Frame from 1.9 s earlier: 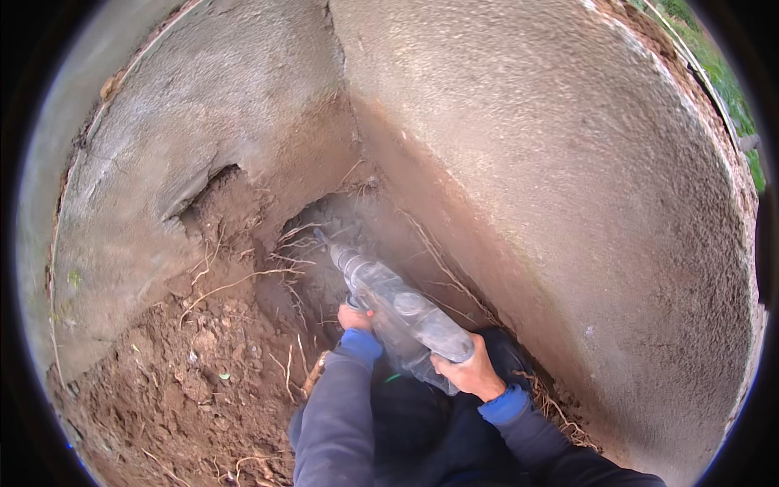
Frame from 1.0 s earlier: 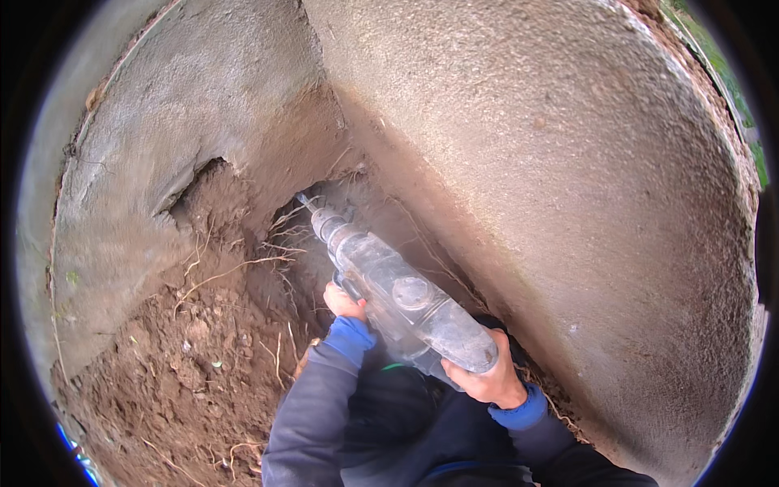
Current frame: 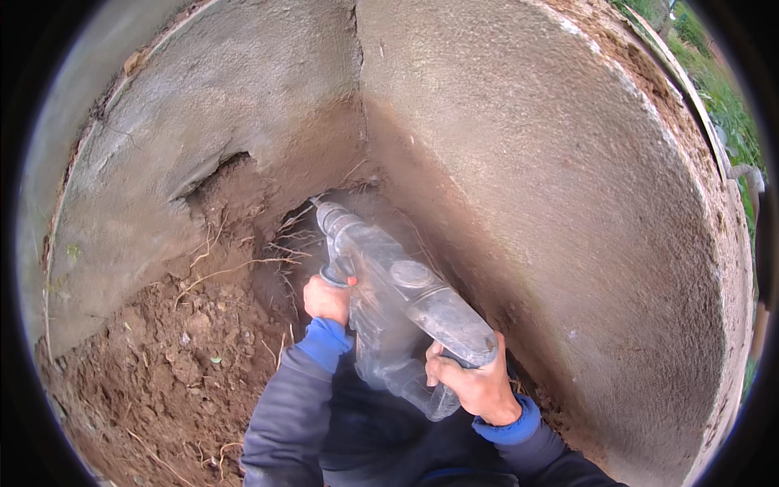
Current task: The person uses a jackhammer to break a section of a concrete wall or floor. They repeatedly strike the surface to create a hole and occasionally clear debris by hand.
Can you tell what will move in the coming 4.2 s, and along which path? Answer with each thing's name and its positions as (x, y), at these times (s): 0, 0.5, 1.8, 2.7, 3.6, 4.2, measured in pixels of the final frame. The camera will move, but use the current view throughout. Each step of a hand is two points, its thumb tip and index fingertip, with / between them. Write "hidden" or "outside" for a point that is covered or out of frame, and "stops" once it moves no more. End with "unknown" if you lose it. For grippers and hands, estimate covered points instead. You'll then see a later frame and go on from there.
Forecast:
gray and orange electric jackhammer: (392, 297) (381, 269) (385, 300) (417, 335) (429, 328) (427, 330)
left hand: (351, 276)/(330, 283) (339, 249)/(324, 257) (336, 277)/(321, 280) (364, 323)/(348, 314) (366, 304)/(356, 298) (371, 306)/(356, 299)
right hand: (428, 362)/(430, 357) (411, 285)/(405, 269) (424, 350)/(428, 342) (484, 359)/(475, 348) (488, 352)/(479, 341) (494, 339)/(480, 338)

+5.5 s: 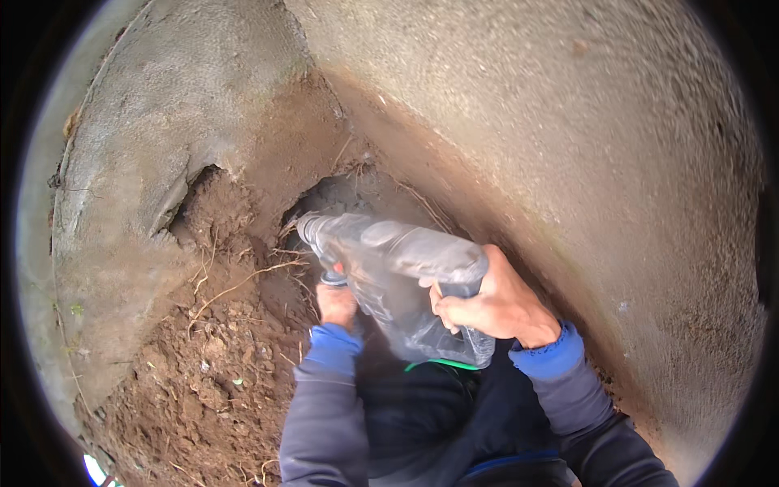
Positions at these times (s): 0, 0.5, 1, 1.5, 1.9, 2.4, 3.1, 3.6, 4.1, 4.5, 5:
gray and orange electric jackhammer: (383, 268) (376, 243) (361, 268) (407, 296) (390, 269) (366, 254) (371, 277) (407, 294) (380, 287) (328, 275) (423, 288)
left hand: (345, 267)/(347, 266) (336, 253)/(351, 256) (353, 270)/(355, 269) (360, 289)/(363, 286) (371, 280)/(351, 269) (360, 259)/(351, 251) (353, 270)/(352, 265) (400, 283)/(397, 281) (384, 259)/(382, 258) (374, 252)/(375, 251) (399, 278)/(398, 278)
right hand: (443, 307)/(434, 291) (403, 253)/(399, 233) (382, 271)/(381, 252) (439, 333)/(439, 312) (443, 303)/(439, 280) (407, 285)/(401, 265) (387, 303)/(389, 285) (457, 339)/(454, 319) (426, 319)/(422, 302) (331, 301)/(335, 291) (447, 328)/(446, 311)

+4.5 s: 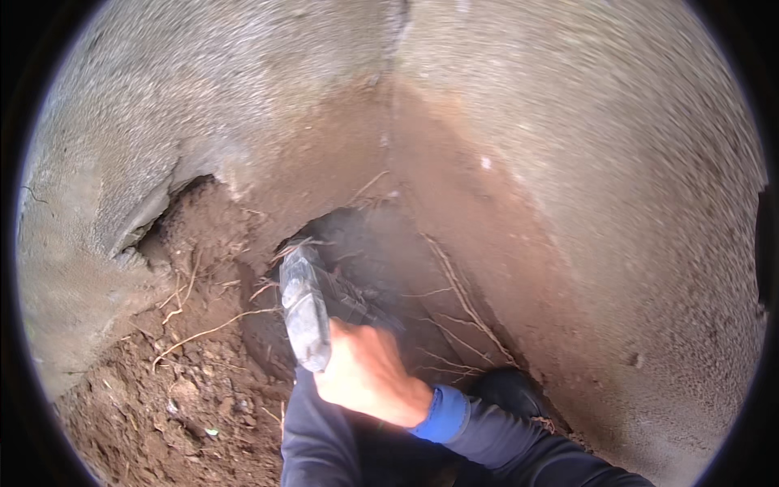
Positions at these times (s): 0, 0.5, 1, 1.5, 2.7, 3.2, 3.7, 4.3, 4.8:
gray and orange electric jackhammer: (312, 307) (412, 339) (474, 382) (347, 409) (109, 395) stops
left hand: (362, 288)/(362, 285) (383, 318)/(381, 317) (425, 362)/(406, 362) (205, 466)/(180, 463) (366, 476)/(358, 457) (222, 364)/(220, 366) (215, 362)/(214, 368) stops
right hand: (332, 362)/(338, 350) (450, 398)/(450, 380) (547, 447)/(541, 427) outside/(534, 441) (356, 426)/(338, 403) (341, 293)/(340, 269) (326, 260)/(326, 254) (328, 259)/(329, 236) (393, 350)/(388, 333)

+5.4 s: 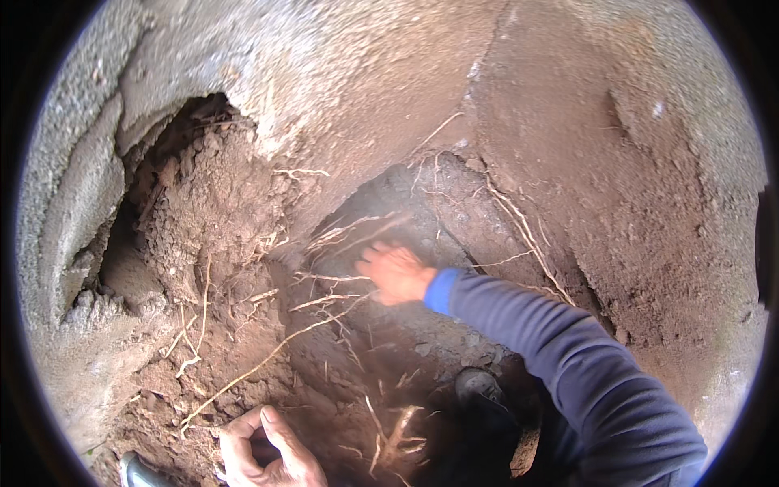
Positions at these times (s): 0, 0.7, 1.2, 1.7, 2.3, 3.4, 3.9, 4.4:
left hand: (261, 404)/(263, 416) (261, 409)/(262, 419) (262, 405)/(261, 416) (264, 402)/(266, 416) (262, 399)/(267, 412) (270, 396)/(269, 408) (271, 397)/(274, 409) outside
right hand: (378, 292)/(369, 273) (358, 244)/(357, 220) (402, 303)/(389, 286) (352, 294)/(347, 269) (391, 248)/(385, 221) (418, 273)/(423, 265) (471, 351)/(459, 342) (565, 369)/(564, 352)

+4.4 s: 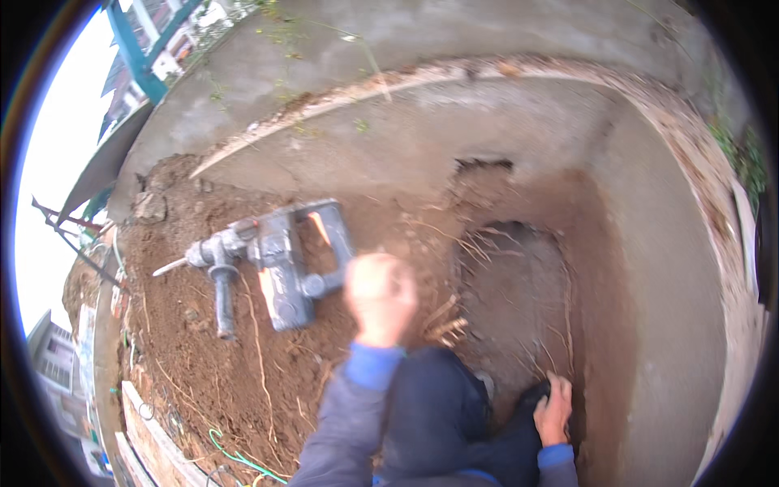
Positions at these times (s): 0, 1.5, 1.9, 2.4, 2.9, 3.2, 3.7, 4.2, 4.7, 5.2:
gray and orange electric jackhammer: (278, 256) (272, 261) (427, 277) (491, 309) (571, 323) (527, 332) (530, 370) (505, 321) (498, 325) (507, 324)
left hand: (398, 269)/(395, 267) (238, 299)/(236, 301) (378, 436)/(373, 401) (469, 282)/(461, 243) (556, 265)/(548, 251) (530, 274)/(523, 256) (509, 345)/(516, 340) (480, 290)/(480, 287) (471, 295)/(476, 285) (480, 293)/(481, 286)
right hand: (543, 395)/(550, 377) (440, 326)/(452, 306) (496, 343)/(478, 326) (541, 437)/(560, 412) (562, 443)/(575, 422) (519, 430)/(538, 411) (539, 441)/(549, 426) (555, 356)/(560, 341) (543, 361)/(552, 346) (549, 361)/(552, 353)

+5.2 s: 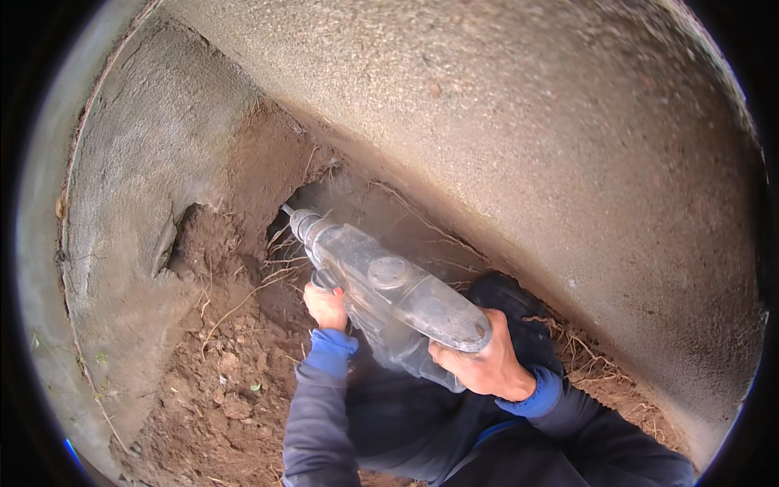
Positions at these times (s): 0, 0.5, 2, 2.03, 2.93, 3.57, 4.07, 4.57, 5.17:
gray and orange electric jackhammer: (380, 290) (369, 282) (391, 280) (393, 280) (364, 283) (316, 269) (354, 281) (360, 273) (350, 274)
left hand: (336, 282)/(330, 275) (319, 266)/(323, 262) (346, 271)/(333, 277) (344, 272)/(331, 278) (335, 277)/(346, 265) (321, 272)/(325, 261) (330, 273)/(327, 266) (321, 275)/(336, 278) (381, 265)/(380, 272)
right hand: (430, 345)/(426, 331) (415, 337)/(408, 321) (441, 314)/(436, 308) (438, 307)/(434, 303) (442, 338)/(428, 318) (354, 310)/(347, 297) (405, 317)/(398, 299) (417, 309)/(409, 290) (415, 315)/(413, 300)

